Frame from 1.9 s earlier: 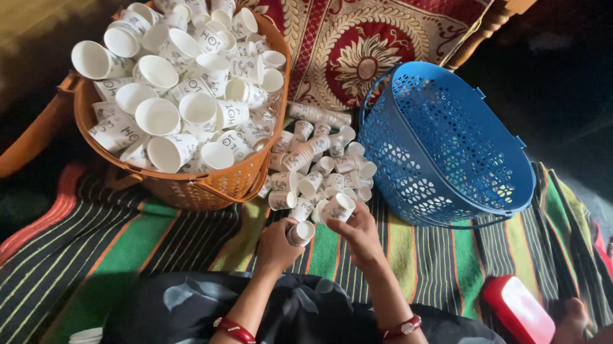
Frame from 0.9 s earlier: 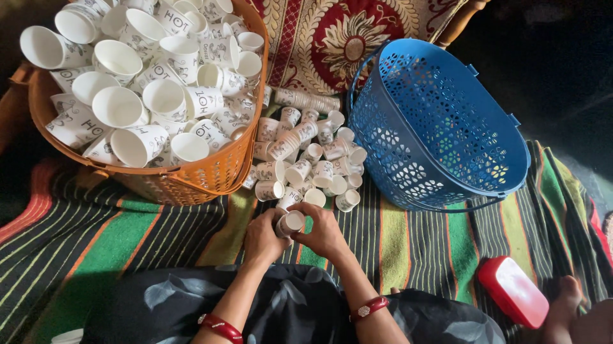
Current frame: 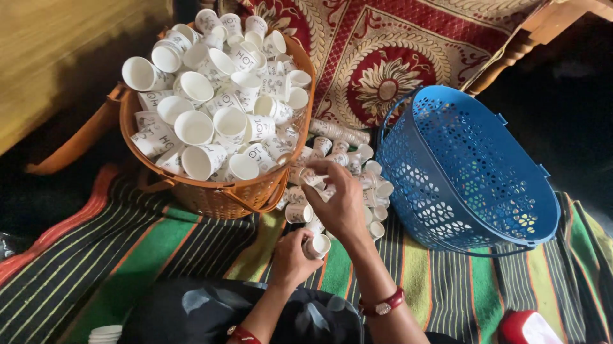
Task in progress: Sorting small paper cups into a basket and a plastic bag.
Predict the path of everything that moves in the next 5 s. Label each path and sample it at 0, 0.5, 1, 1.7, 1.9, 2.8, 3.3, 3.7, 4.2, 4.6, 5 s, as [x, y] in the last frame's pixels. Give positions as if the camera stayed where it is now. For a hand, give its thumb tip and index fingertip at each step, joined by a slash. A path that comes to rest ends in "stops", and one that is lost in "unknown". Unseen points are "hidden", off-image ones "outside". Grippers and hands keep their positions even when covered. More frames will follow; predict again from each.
orange plastic basket of paper cups: [216, 126] [216, 126] [216, 126] [216, 126] [216, 126] [235, 117] [227, 134] [224, 138] [214, 139] stops
stack of nested paper cups: [317, 247] [316, 243] [318, 244] [321, 245] [320, 249] [331, 248] [323, 247] [323, 245] [326, 248] stops
white printed paper cup: hidden hidden [286, 132] [355, 206] [349, 232] hidden hidden hidden hidden hidden hidden
white printed paper cup: [203, 160] [203, 160] [203, 160] [203, 160] [203, 160] [203, 160] [203, 160] [203, 160] [203, 160] [203, 160] [192, 174]
left hand: [321, 258]/[311, 235] [321, 252]/[309, 233] [322, 256]/[310, 234] [321, 255]/[314, 235] [322, 254]/[314, 239] [266, 188]/[258, 178] [242, 206]/[249, 196] [244, 216]/[244, 204] [210, 177]/[170, 139] [207, 180]/[168, 155] [204, 196]/[175, 155]
right hand: [305, 189]/[310, 165] [251, 131]/[282, 115] [263, 136]/[292, 113] [346, 226]/[365, 197] [343, 248]/[359, 222] [328, 263]/[335, 230] [317, 263]/[321, 232] [315, 261]/[322, 233] [320, 263]/[330, 237] [329, 275]/[339, 236] [345, 279]/[354, 244]

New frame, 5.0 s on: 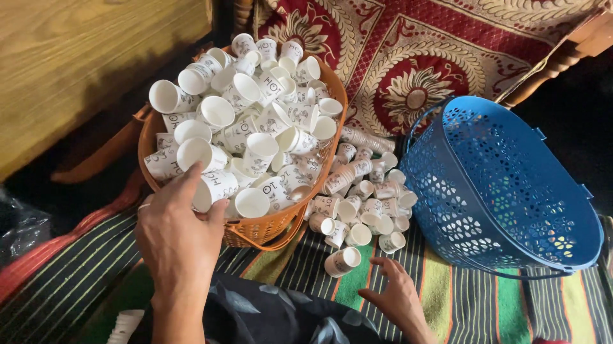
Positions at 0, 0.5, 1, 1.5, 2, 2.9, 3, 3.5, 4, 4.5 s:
white printed paper cup: [213, 188] [309, 209] [361, 256] [356, 261] [354, 263] hidden hidden hidden hidden hidden
white printed paper cup: hidden [218, 197] [218, 197] [218, 197] [218, 197] [218, 197] [212, 197] [274, 193] [366, 258] [352, 256]
left hand: [224, 206]/[198, 167] [308, 216]/[294, 186] [360, 269]/[360, 241] [348, 272]/[353, 248] [346, 275]/[353, 248] [225, 185]/[188, 178] [221, 189]/[189, 180] [281, 197]/[254, 164] [368, 264]/[371, 238] [353, 265]/[357, 241]
right hand: [360, 294]/[372, 259] [342, 286]/[356, 254] [336, 280]/[349, 253] [336, 281]/[350, 257] [335, 279]/[346, 254] [334, 279]/[348, 248] [334, 279]/[349, 247] [333, 280]/[350, 248] [337, 267]/[340, 256] [339, 268]/[345, 244]

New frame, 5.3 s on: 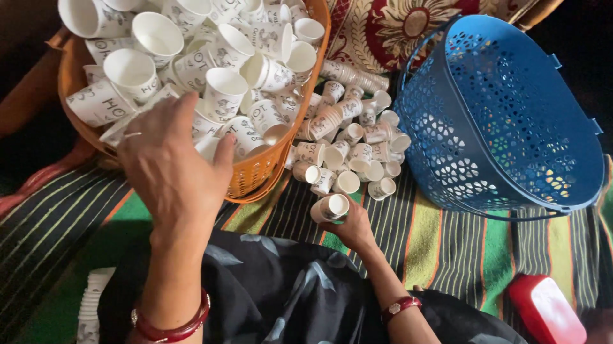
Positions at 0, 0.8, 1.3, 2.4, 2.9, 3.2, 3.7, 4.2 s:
white printed paper cup: [225, 93] [197, 117] [215, 107] [348, 190] [340, 197] hidden hidden hidden
left hand: [229, 136]/[191, 97] [212, 130]/[190, 119] [236, 128]/[198, 112] [355, 202]/[347, 173] [341, 208]/[339, 186] [357, 197]/[344, 173] [187, 138]/[157, 116] [199, 139]/[167, 108]
right hand: [320, 227]/[327, 198] [319, 226]/[327, 197] [323, 222]/[337, 191] [328, 211]/[336, 190] [328, 216]/[337, 189] [325, 215]/[336, 189] [319, 221]/[335, 191] [316, 220]/[331, 195]

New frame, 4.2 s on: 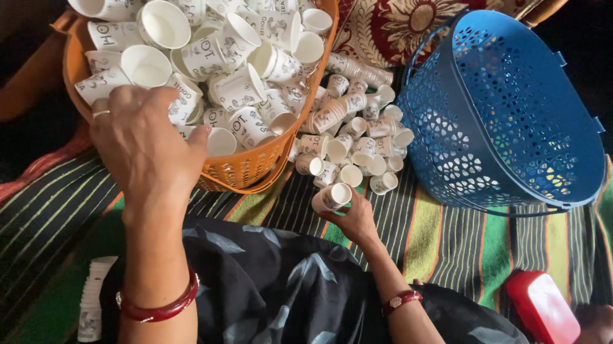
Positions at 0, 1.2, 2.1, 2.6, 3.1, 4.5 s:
white printed paper cup: hidden [302, 115] [348, 185] [340, 190] hidden hidden
left hand: [204, 128]/[172, 94] [284, 136]/[298, 85] [360, 200]/[352, 170] [346, 205]/[339, 177] [340, 201]/[332, 177] [349, 193]/[329, 162]
right hand: [319, 214]/[334, 189] [320, 215]/[334, 189] [326, 206]/[328, 192] [328, 203]/[333, 184] [347, 200]/[352, 176] [238, 115]/[234, 74]

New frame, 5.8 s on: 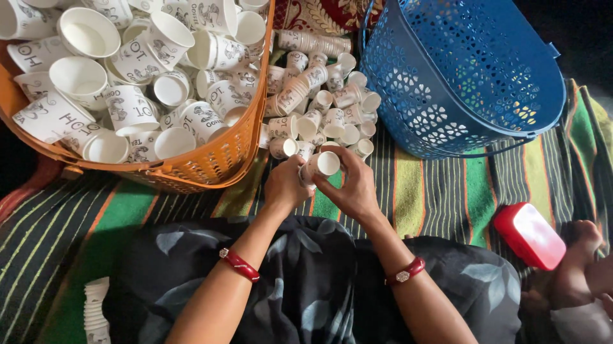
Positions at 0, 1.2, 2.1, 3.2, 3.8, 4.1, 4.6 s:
stack of nested paper cups: [307, 176] [313, 172] [320, 174] [318, 174] stops
white printed paper cup: hidden hidden [239, 8] [332, 136] [334, 168] [324, 172] [319, 175]
left hand: [312, 180]/[304, 167] [313, 187]/[303, 164] [323, 192]/[310, 166] [321, 191]/[313, 165] stops
right hand: [315, 178]/[324, 148] [308, 181]/[317, 156] [211, 18]/outside [338, 145]/[349, 121] [334, 181]/[345, 154] [321, 183]/[331, 158] [314, 186]/[324, 163]

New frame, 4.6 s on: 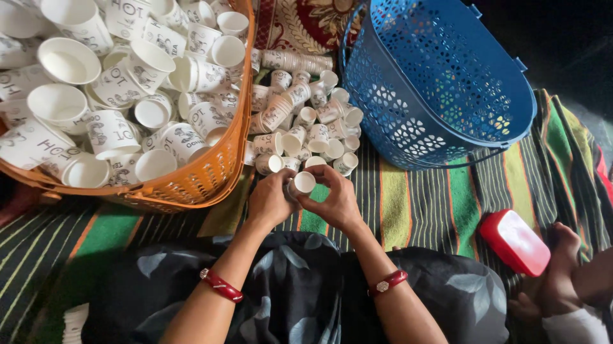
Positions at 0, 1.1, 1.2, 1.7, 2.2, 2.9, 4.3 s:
stack of nested paper cups: [299, 186] [297, 195] [298, 195] [305, 189] [306, 189] [314, 185] [309, 183]
white printed paper cup: hidden hidden hidden [201, 53] [324, 166] [318, 178] hidden
left hand: [303, 200]/[295, 176] [300, 205]/[294, 186] [300, 204]/[295, 187] [304, 208]/[298, 179] [290, 194]/[294, 179] [306, 165]/[299, 155] [221, 88]/[227, 66]
right hand: [297, 195]/[307, 172] [162, 56]/[109, 35] [165, 55]/[118, 41] [208, 88]/[197, 34] [312, 179]/[328, 151] [307, 190]/[323, 165] [300, 193]/[315, 169]

